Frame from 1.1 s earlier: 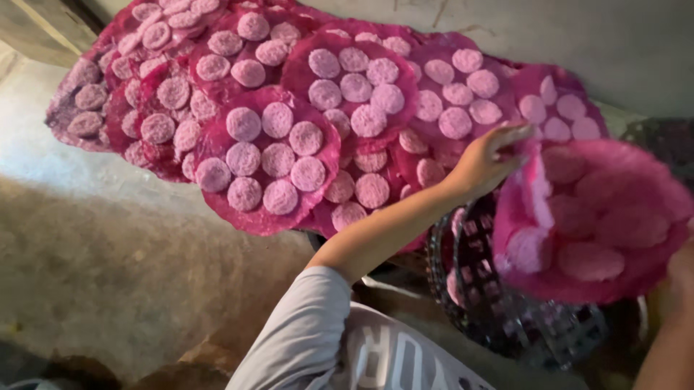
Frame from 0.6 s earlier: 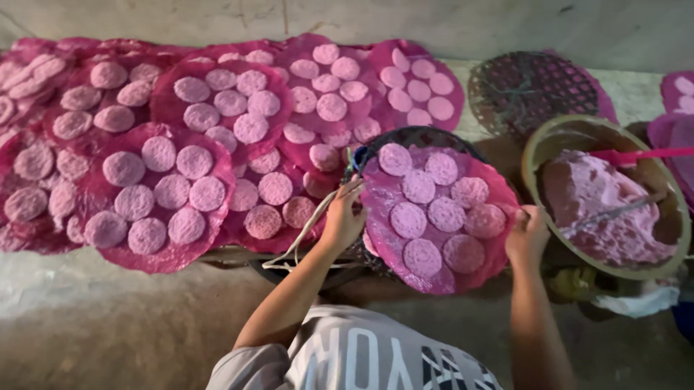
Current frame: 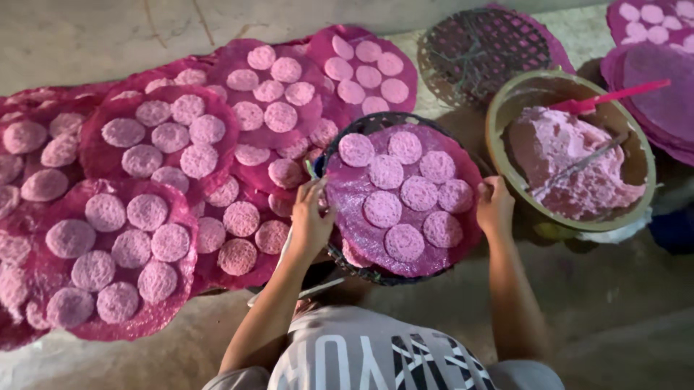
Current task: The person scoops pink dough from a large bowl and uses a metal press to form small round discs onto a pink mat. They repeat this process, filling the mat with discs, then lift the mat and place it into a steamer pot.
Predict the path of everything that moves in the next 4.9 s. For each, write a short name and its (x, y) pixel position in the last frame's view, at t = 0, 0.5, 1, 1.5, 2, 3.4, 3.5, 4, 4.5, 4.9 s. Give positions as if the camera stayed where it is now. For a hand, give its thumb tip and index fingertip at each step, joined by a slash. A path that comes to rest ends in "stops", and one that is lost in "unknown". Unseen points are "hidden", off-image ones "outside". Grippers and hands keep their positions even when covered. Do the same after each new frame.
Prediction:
round pink mat with dough discs: (403, 199) (401, 189) (406, 191) (412, 201) (412, 199) (417, 191) stops
left hand: (336, 205)/(327, 176) (333, 195)/(322, 173) (327, 204)/(309, 185) (330, 226)/(314, 206) (324, 160)/(321, 153) (311, 132)/(308, 125) (292, 148)/(288, 138) (287, 238)/(281, 231) (252, 240)/(262, 226) (275, 227)/(284, 207)
right hand: (483, 182)/(488, 179) (484, 185)/(487, 183) (476, 207)/(481, 198) (471, 204)/(474, 192) (472, 208)/(474, 199) (466, 229)/(472, 222) (474, 218)/(487, 211) (486, 193)/(503, 192) (491, 203)/(497, 206) (495, 174)/(489, 179)

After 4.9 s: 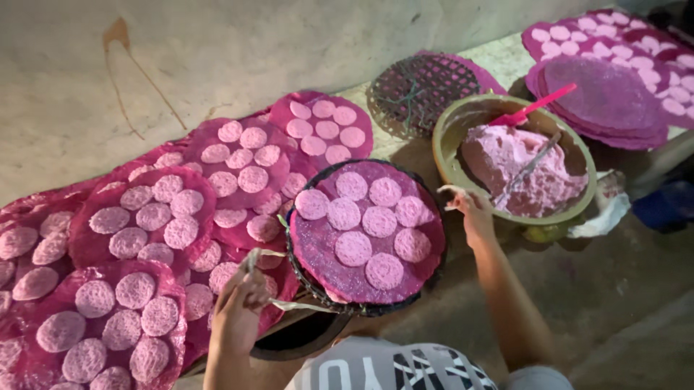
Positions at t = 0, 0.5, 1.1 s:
round pink mat with dough discs: (368, 232) (359, 225) (395, 205)
black steamer rack with string handles: (367, 237) (360, 229) (381, 218)
left hand: (248, 278)/(257, 258) (256, 262)/(263, 251) (231, 181)/(240, 186)
right hand: (462, 196)/(458, 201) (453, 158)/(448, 149) (477, 133)/(466, 132)

